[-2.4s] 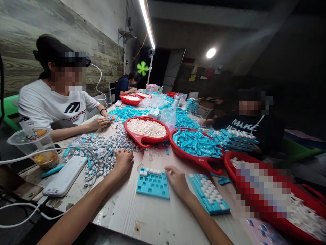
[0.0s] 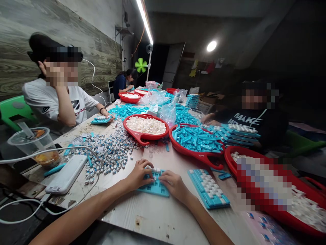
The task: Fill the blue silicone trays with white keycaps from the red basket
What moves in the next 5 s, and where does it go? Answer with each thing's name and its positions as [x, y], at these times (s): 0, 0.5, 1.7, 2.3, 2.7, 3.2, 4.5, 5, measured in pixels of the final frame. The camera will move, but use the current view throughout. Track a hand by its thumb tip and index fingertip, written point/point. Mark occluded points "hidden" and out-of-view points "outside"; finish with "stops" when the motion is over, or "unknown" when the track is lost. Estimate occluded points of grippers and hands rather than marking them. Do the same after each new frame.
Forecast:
left hand: [154, 180]/[153, 178] [152, 177]/[153, 174] [152, 171]/[154, 172] [150, 169]/[151, 170] [149, 168]/[149, 170] [150, 171]/[150, 172] [149, 170]/[150, 172] [147, 165]/[151, 167]
right hand: [161, 179]/[158, 181] [160, 181]/[159, 184] [159, 181]/[159, 184] [160, 181]/[159, 183] [160, 180]/[159, 182] [160, 180]/[160, 182] [161, 180]/[160, 180] [156, 174]/[153, 174]

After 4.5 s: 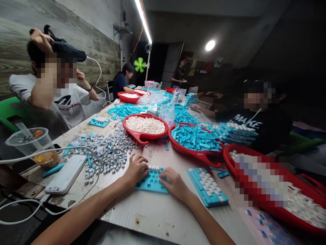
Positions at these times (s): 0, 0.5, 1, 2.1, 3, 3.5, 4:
blue tray full of white keycaps: hidden hidden hidden hidden outside outside [255, 165]
left hand: [148, 169]/[149, 171] [147, 164]/[151, 166] [147, 167]/[151, 166] [147, 170]/[151, 169] [149, 173]/[150, 171] [149, 169]/[152, 169] [157, 170]/[157, 158]
right hand: [160, 178]/[160, 179] [155, 173]/[153, 173] [149, 171]/[147, 172] [151, 173]/[145, 174] [284, 157]/[299, 156] unknown

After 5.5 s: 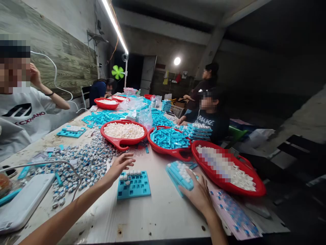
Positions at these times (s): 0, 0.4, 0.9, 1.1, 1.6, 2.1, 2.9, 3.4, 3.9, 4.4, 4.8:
blue tray full of white keycaps: [182, 175] [181, 175] [181, 175] [180, 176] [181, 176] [182, 177] [189, 177] [194, 176] stops
left hand: [134, 159]/[134, 155] [131, 166]/[132, 163] [132, 169]/[134, 167] [132, 170]/[134, 169] [131, 169]/[133, 168] [133, 172]/[135, 172] [129, 167]/[131, 166] [126, 166]/[131, 165] [131, 174]/[133, 171] [130, 173]/[131, 169] [129, 167]/[131, 165]
right hand: [182, 184]/[186, 168] [178, 184]/[184, 169] [170, 173]/[170, 160] [169, 173]/[169, 160] [169, 176]/[168, 159] [182, 190]/[194, 172] [186, 184]/[198, 171] [128, 185]/[128, 182] [132, 186]/[129, 185] [131, 186]/[127, 182] [132, 181]/[132, 181]

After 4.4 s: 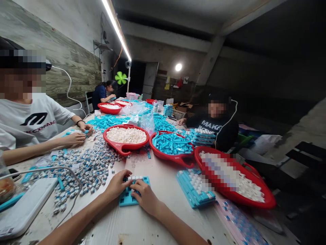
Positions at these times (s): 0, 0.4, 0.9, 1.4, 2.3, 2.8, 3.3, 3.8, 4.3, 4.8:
left hand: [131, 179]/[132, 175] [130, 173]/[132, 171] [136, 182]/[134, 181] [133, 180]/[133, 177] [133, 178]/[133, 176] [130, 180]/[133, 178] [129, 183]/[135, 177] [131, 181]/[136, 180] [136, 180]/[138, 179] [136, 179]/[135, 173]
right hand: [132, 194]/[128, 189] [133, 188]/[132, 188] [134, 181]/[137, 180] [148, 158]/[156, 138] [134, 183]/[129, 182] [134, 185]/[129, 182] [134, 186]/[129, 184] [133, 186]/[128, 182] [136, 182]/[132, 180] [135, 182]/[132, 180]

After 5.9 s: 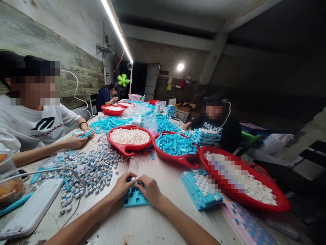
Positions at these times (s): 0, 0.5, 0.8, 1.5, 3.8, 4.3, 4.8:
partly filled blue tray: [138, 193] [138, 193] [138, 193] [138, 193] [138, 193] [142, 193] [140, 182]
right hand: [136, 185]/[135, 182] [137, 184]/[137, 187] [138, 185]/[138, 186] [137, 185]/[135, 183] [136, 191]/[137, 182] [140, 181]/[141, 172] [133, 180]/[135, 169]

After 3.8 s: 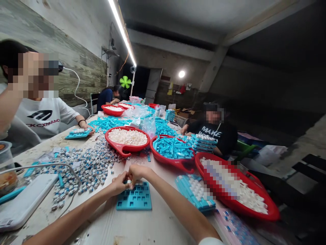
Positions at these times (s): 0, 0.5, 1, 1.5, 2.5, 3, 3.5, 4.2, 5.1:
partly filled blue tray: [134, 196] [136, 192] [135, 180] [134, 179] [135, 182] [130, 183] [133, 189] [129, 194] [135, 193]
right hand: [130, 191]/[132, 182] [135, 181]/[137, 172] [128, 180]/[131, 169] [131, 177]/[129, 171] [128, 182]/[129, 171] [135, 178]/[140, 165] [142, 172]/[144, 166] [134, 176]/[137, 184] [138, 172]/[136, 173]

